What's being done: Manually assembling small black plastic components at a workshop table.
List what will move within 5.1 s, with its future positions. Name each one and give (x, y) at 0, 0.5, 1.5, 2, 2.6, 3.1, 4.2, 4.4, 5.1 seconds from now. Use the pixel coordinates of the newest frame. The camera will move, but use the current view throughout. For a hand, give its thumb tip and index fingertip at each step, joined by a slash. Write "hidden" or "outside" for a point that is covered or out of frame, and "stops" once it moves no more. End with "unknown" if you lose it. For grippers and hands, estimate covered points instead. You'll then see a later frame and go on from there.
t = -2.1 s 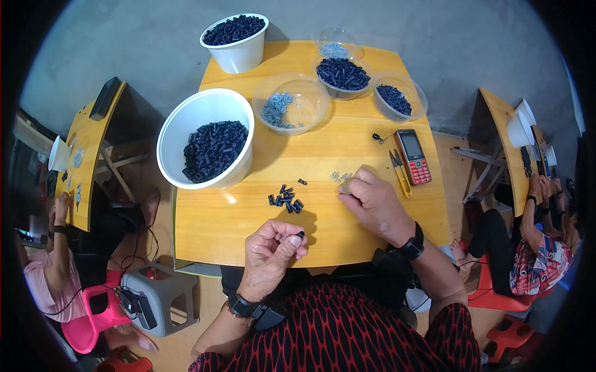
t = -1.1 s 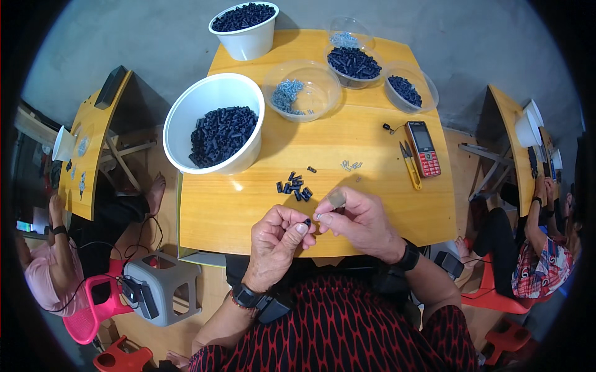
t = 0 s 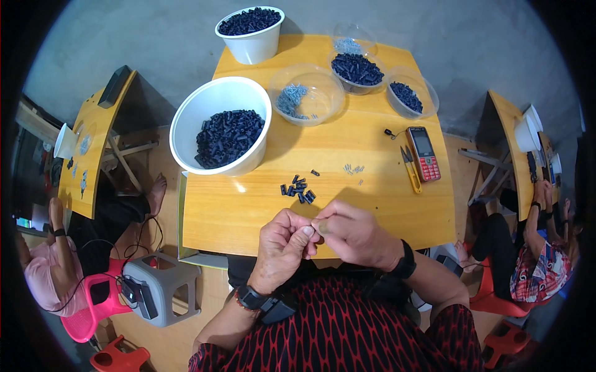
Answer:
small metal tool with tan handle: (321, 226) (312, 173) (333, 196) (332, 198) (332, 196) (328, 199) (317, 212) (318, 212) (316, 220)
small black plastic insert: (315, 173) (314, 186) (312, 215) (311, 219) (313, 219) (311, 219) hidden hidden hidden
right hand: (325, 231)/(321, 228) (322, 180)/(322, 177) (319, 213)/(316, 209) (318, 212)/(320, 212) (318, 212)/(321, 213) (316, 213)/(322, 216) (311, 235)/(316, 219) (314, 234)/(323, 222) (317, 240)/(319, 229)

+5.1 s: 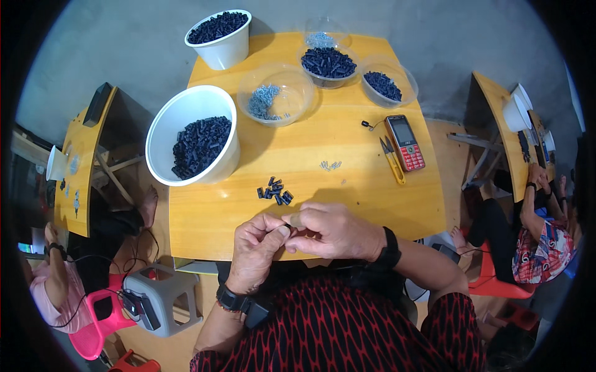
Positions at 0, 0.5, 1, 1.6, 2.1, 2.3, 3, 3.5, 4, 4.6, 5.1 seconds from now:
small metal tool with tan handle: (294, 220) (344, 181) (326, 191) (330, 185) (329, 185) (329, 186) (312, 197) (309, 202) (309, 198) (306, 219) (284, 175)
black plastic housing: (288, 227) (164, 218) hidden hidden hidden hidden hidden hidden hidden hidden hidden
black plastic housing: (261, 193) (261, 193) (261, 193) (261, 193) (259, 191) (252, 195) (288, 220) (293, 222) (290, 222) (291, 229) (278, 218)
left hand: (285, 229)/(287, 232) (168, 224)/(165, 223) (173, 241)/(172, 243) (217, 218)/(213, 212) (255, 200)/(253, 187) (252, 200)/(249, 193) (293, 224)/(285, 219) (295, 226)/(290, 221) (291, 226)/(284, 224) (291, 230)/(287, 226) (282, 221)/(279, 216)
right hand: (297, 241)/(298, 230) (351, 187)/(351, 186) (326, 202)/(325, 199) (322, 199)/(322, 199) (322, 199)/(321, 200) (322, 201)/(320, 200) (303, 213)/(298, 211) (303, 218)/(303, 216) (302, 217)/(300, 213) (303, 228)/(299, 226) (287, 183)/(289, 179)

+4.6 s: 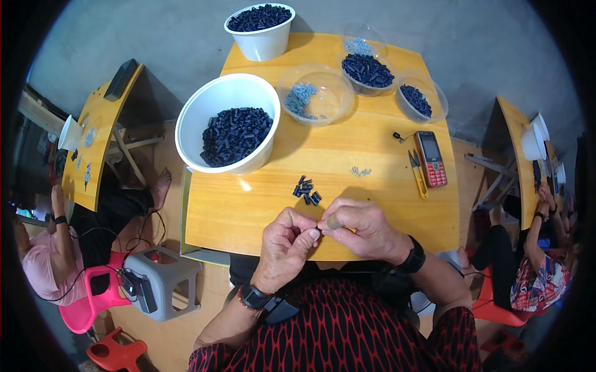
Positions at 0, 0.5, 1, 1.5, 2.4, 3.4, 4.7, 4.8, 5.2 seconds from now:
small metal tool with tan handle: (333, 221) (315, 175) (323, 183) (338, 188) (329, 194) (336, 198) (344, 177) (331, 185) (320, 187)
black plastic housing: (318, 230) (306, 218) (303, 214) (308, 215) (309, 216) (311, 215) (288, 209) (257, 206) hidden
left hand: (317, 230)/(313, 227) (309, 221)/(306, 215) (306, 217)/(304, 214) (309, 218)/(307, 213) (308, 218)/(310, 214) (307, 217)/(308, 216) (288, 215)/(285, 218) (259, 211)/(256, 212) (150, 222)/(152, 224)
right hand: (329, 230)/(326, 228) (318, 184)/(319, 180) (326, 190)/(330, 185) (325, 205)/(323, 202) (320, 211)/(320, 208) (326, 218)/(317, 203) (339, 189)/(340, 185) (330, 196)/(332, 192) (323, 199)/(326, 195)

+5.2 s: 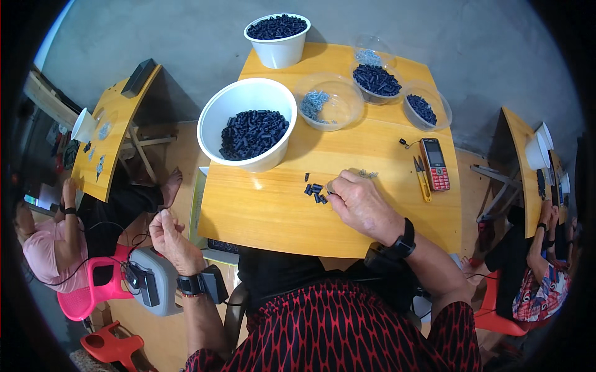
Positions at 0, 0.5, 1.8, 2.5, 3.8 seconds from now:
small metal tool with tan handle: (331, 187) (350, 183) (378, 171) (382, 185) (345, 199)
black plastic housing: (330, 196) (335, 197) (324, 217) stops
left hand: (163, 212)/(165, 215) (200, 224)/(199, 222) (325, 219)/(321, 213) (324, 219)/(320, 214) (324, 221)/(316, 221)
right hand: (333, 198)/(336, 195) (341, 199)/(342, 196) (384, 177)/(383, 173) (371, 201)/(374, 196) (338, 217)/(338, 212)

